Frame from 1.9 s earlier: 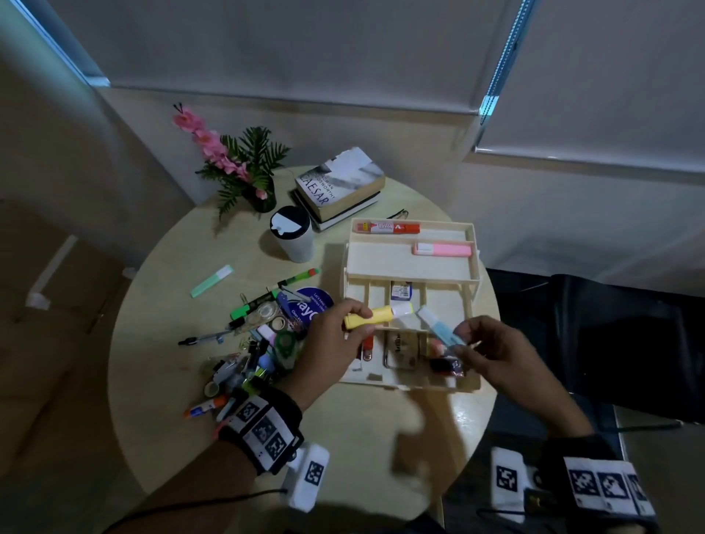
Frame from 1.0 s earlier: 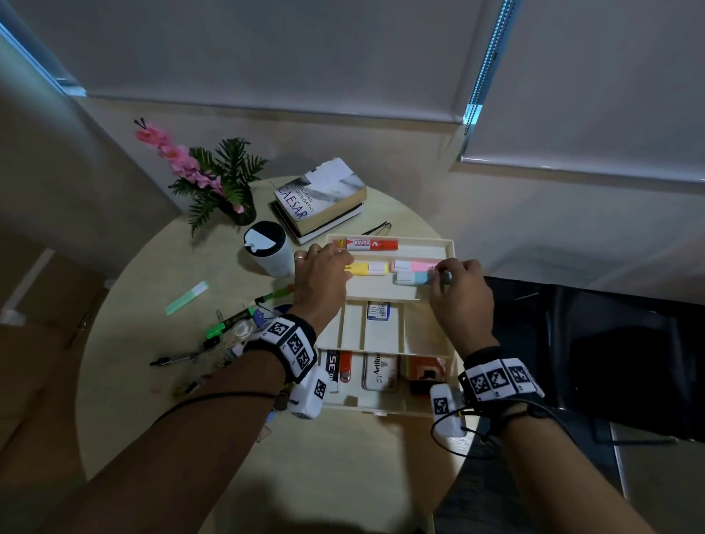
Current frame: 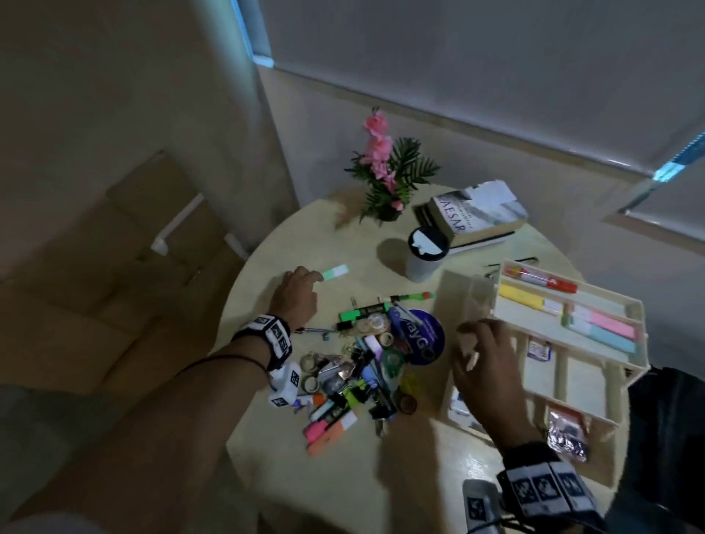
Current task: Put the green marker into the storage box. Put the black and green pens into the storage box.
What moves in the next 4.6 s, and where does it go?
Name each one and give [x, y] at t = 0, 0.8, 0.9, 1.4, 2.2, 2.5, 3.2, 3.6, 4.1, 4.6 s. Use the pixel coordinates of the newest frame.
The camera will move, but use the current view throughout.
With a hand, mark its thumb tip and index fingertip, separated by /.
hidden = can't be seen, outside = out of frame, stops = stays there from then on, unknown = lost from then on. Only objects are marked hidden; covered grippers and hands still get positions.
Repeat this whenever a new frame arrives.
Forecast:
pastel green highlighter: [328, 274] [318, 281] [313, 286] [313, 302] [476, 297] [540, 311] [535, 320] [549, 321] [543, 312] [530, 307]
black highlighter with green cap: [361, 312] [355, 314] [355, 315] [352, 320] [568, 383] [588, 387] [575, 372] stops
left hand: [310, 296]/[318, 282] [310, 296]/[308, 285] [306, 301]/[302, 288] [301, 315]/[302, 305] [462, 313]/[461, 315] [524, 321]/[519, 311] [519, 317]/[536, 302] [547, 315]/[542, 315] [547, 310]/[529, 302] [429, 307]/[428, 303]
right hand: [453, 354]/[460, 333] [369, 326]/[355, 309] [367, 320]/[349, 302] [355, 322]/[352, 300] [569, 384]/[580, 383] [598, 397]/[602, 395] [592, 374]/[590, 377] [597, 358]/[599, 341] [593, 367]/[609, 345] [474, 328]/[468, 317]

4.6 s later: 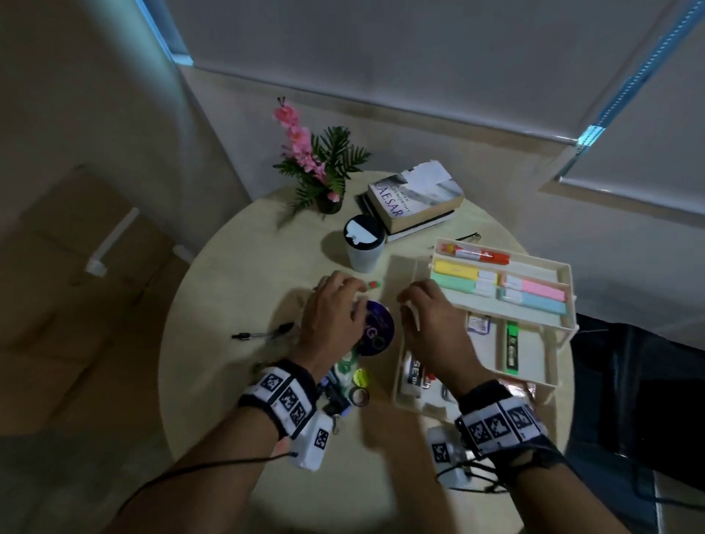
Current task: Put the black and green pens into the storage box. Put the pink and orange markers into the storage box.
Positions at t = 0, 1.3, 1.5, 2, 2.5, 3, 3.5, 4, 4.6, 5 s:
black and clear pen: [256, 335] [251, 325] [277, 302] [434, 244] [465, 251] [468, 258] stops
green pen with orange tip: [365, 287] [345, 289] [391, 284] [547, 263] [535, 272] [525, 273] [528, 272] stops
pastel orange highlighter: [284, 437] [284, 437] [284, 437] [284, 437] [284, 437] [284, 437] [284, 437] [284, 437] [289, 447] [308, 448]
left hand: [362, 298]/[361, 293] [235, 334]/[240, 330] [261, 307]/[267, 305] [415, 247]/[423, 243] [448, 247]/[458, 245] [463, 252]/[466, 252] [432, 267]/[439, 262] [244, 390]/[254, 387] [259, 449]/[244, 449] [266, 441]/[249, 441]
right hand: [406, 313]/[400, 302] [355, 302]/[350, 297] [405, 294]/[398, 284] [572, 271]/[563, 265] [563, 275]/[554, 269] [533, 285]/[529, 276] [529, 286]/[521, 270] [341, 427]/[336, 432] [316, 451]/[292, 434] [317, 456]/[318, 438]

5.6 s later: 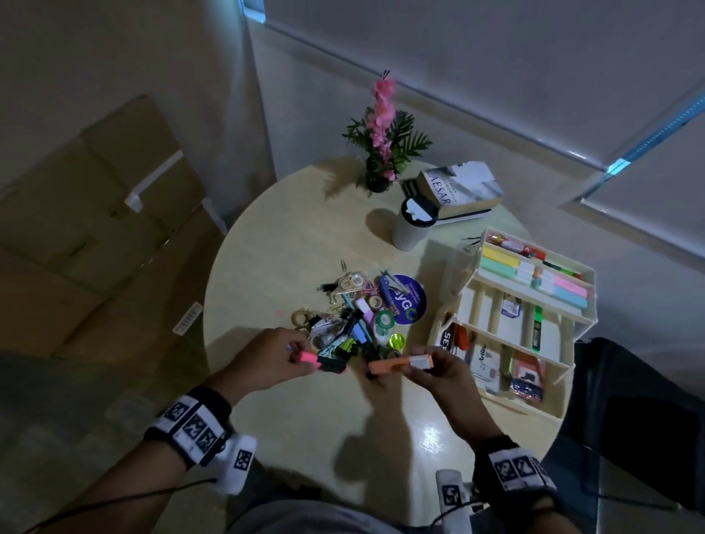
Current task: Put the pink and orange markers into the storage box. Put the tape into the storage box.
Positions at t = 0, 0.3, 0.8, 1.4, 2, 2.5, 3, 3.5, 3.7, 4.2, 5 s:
black highlighter with pink cap: [323, 361] [386, 312] [501, 316] [494, 348] [519, 350] [572, 343] [551, 332] stops
pastel orange highlighter: [400, 363] [505, 315] hidden hidden [563, 304] stops
green and white correction tape: [383, 323] [383, 323] [383, 323] [383, 323] [383, 323] [383, 323] [383, 323] [383, 323] [383, 323] [384, 321] [422, 334]
left hand: [316, 368]/[305, 361] [386, 313]/[382, 304] [513, 311]/[519, 296] [505, 343]/[505, 325] [528, 342]/[526, 328] [565, 321]/[542, 285] [550, 331]/[543, 293] [405, 350]/[409, 325] [353, 354]/[357, 355] [299, 366]/[304, 363] [345, 291]/[351, 269]
right hand: [406, 371]/[409, 360] [517, 314]/[507, 310] [574, 306]/[565, 295] [554, 301]/[547, 297] [571, 332]/[573, 329] [573, 362]/[577, 377] [555, 338]/[557, 340] [552, 341]/[556, 350] [512, 338]/[510, 335] [364, 318]/[391, 319] [425, 334]/[423, 340]

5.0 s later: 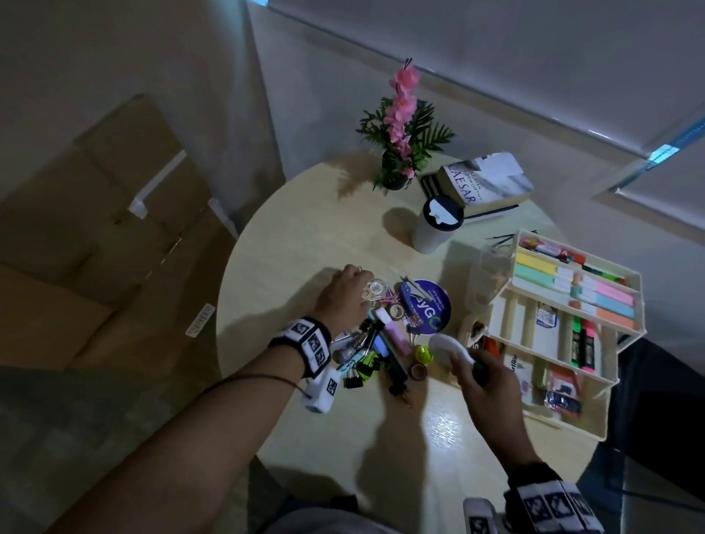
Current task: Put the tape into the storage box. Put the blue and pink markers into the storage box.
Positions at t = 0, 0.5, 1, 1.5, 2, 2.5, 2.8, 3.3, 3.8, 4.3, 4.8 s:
green and white correction tape: [452, 351] [494, 395] [529, 388] [568, 409] [580, 409] [582, 397] [548, 386] [538, 375] stops
clear beige correction tape: [373, 291] [380, 290] [410, 314] [495, 382] [523, 379] [535, 383] [528, 376] [519, 374] stops
left hand: [365, 303]/[370, 278] [380, 298]/[380, 276] [427, 318]/[428, 316] [495, 385]/[491, 375] [531, 385]/[522, 381] [536, 373]/[524, 372] [541, 375]/[522, 383] [519, 376]/[509, 376] [518, 378]/[507, 372] [515, 384]/[511, 369] [362, 364]/[363, 360]
right hand: [456, 355]/[454, 361] [496, 399]/[493, 396] [530, 401]/[521, 392] [569, 418]/[566, 418] [591, 416]/[584, 410] [590, 401]/[583, 397] [550, 386]/[547, 395] [548, 375]/[546, 370] [541, 393]/[544, 371] [550, 402]/[553, 376] [426, 333]/[424, 322]

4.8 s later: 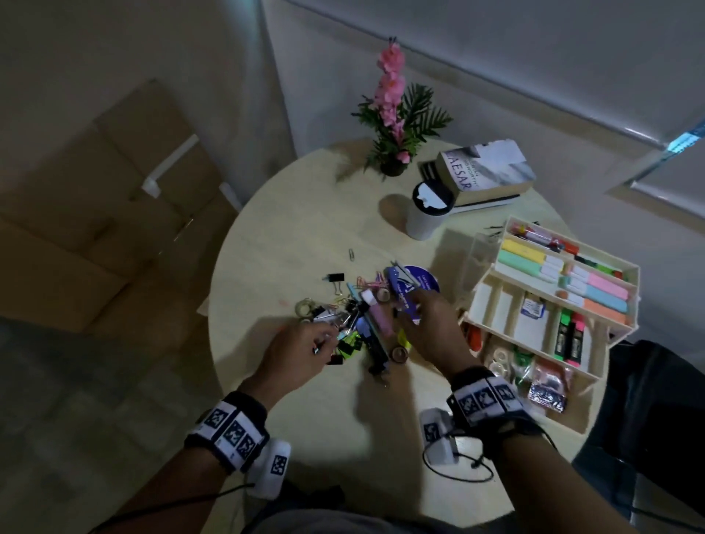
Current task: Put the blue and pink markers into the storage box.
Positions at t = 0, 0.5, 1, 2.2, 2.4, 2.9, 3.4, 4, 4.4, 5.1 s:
small blue stapler: [401, 282] [397, 282] [425, 294] [500, 354] [490, 350] stops
pastel pink-purple highlighter: [378, 313] [378, 313] [385, 324] [429, 308] [437, 316] [461, 318] [485, 334] [512, 331] [508, 336] [549, 329]
left hand: [335, 338]/[338, 336] [328, 328]/[330, 328] [371, 315]/[384, 316] [430, 325]/[452, 303] [436, 331]/[451, 309] [467, 339]/[472, 312] [483, 339]/[493, 321] [508, 331]/[525, 323] [503, 336]/[518, 328] [545, 328]/[552, 311]
right hand: [403, 313]/[403, 303] [386, 294]/[405, 281] [435, 290]/[435, 297] [515, 353]/[493, 361] [502, 343]/[489, 352] [505, 346]/[494, 362] [496, 340]/[482, 354] [533, 380]/[534, 388] [505, 378]/[516, 392] [590, 355]/[602, 345]

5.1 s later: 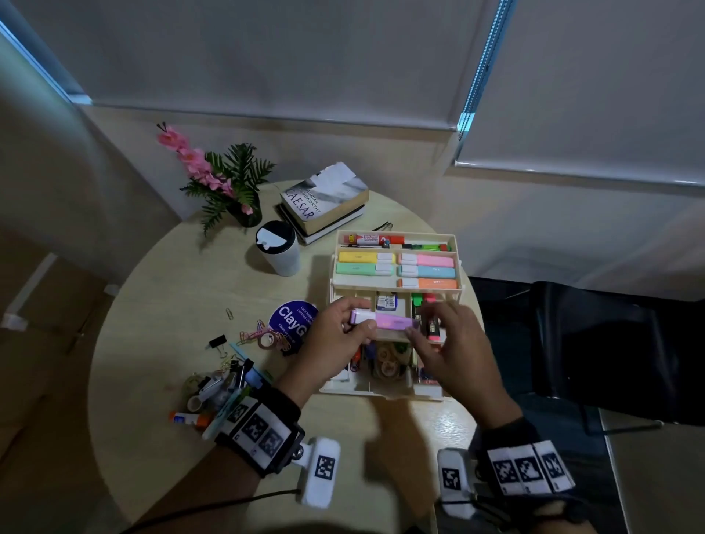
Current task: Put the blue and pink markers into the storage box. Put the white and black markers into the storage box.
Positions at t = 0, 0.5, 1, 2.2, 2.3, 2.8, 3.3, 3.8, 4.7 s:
pastel pink-purple highlighter: [382, 320] [390, 278] [354, 281] [369, 280] stops
white and light blue marker pen: hidden hidden hidden [210, 417] [215, 410] [220, 402] [277, 338] [360, 249] [420, 238]
black highlighter with blue cap: hidden hidden hidden [254, 387] [254, 391] [270, 391] [368, 347] [448, 320] [446, 314]
left hand: [370, 322]/[372, 305] [385, 304]/[378, 286] [276, 357]/[269, 339] [193, 418]/[195, 409] [203, 416]/[200, 416] [214, 421]/[203, 419] [267, 357]/[260, 349] [340, 262]/[339, 249] [408, 236]/[401, 226]
right hand: [409, 331]/[418, 319] [391, 273]/[387, 275] [360, 281]/[356, 280] [246, 407]/[264, 390] [244, 408]/[258, 392] [271, 411]/[281, 400] [371, 372]/[376, 364] [445, 333]/[451, 331] [442, 332]/[446, 320]

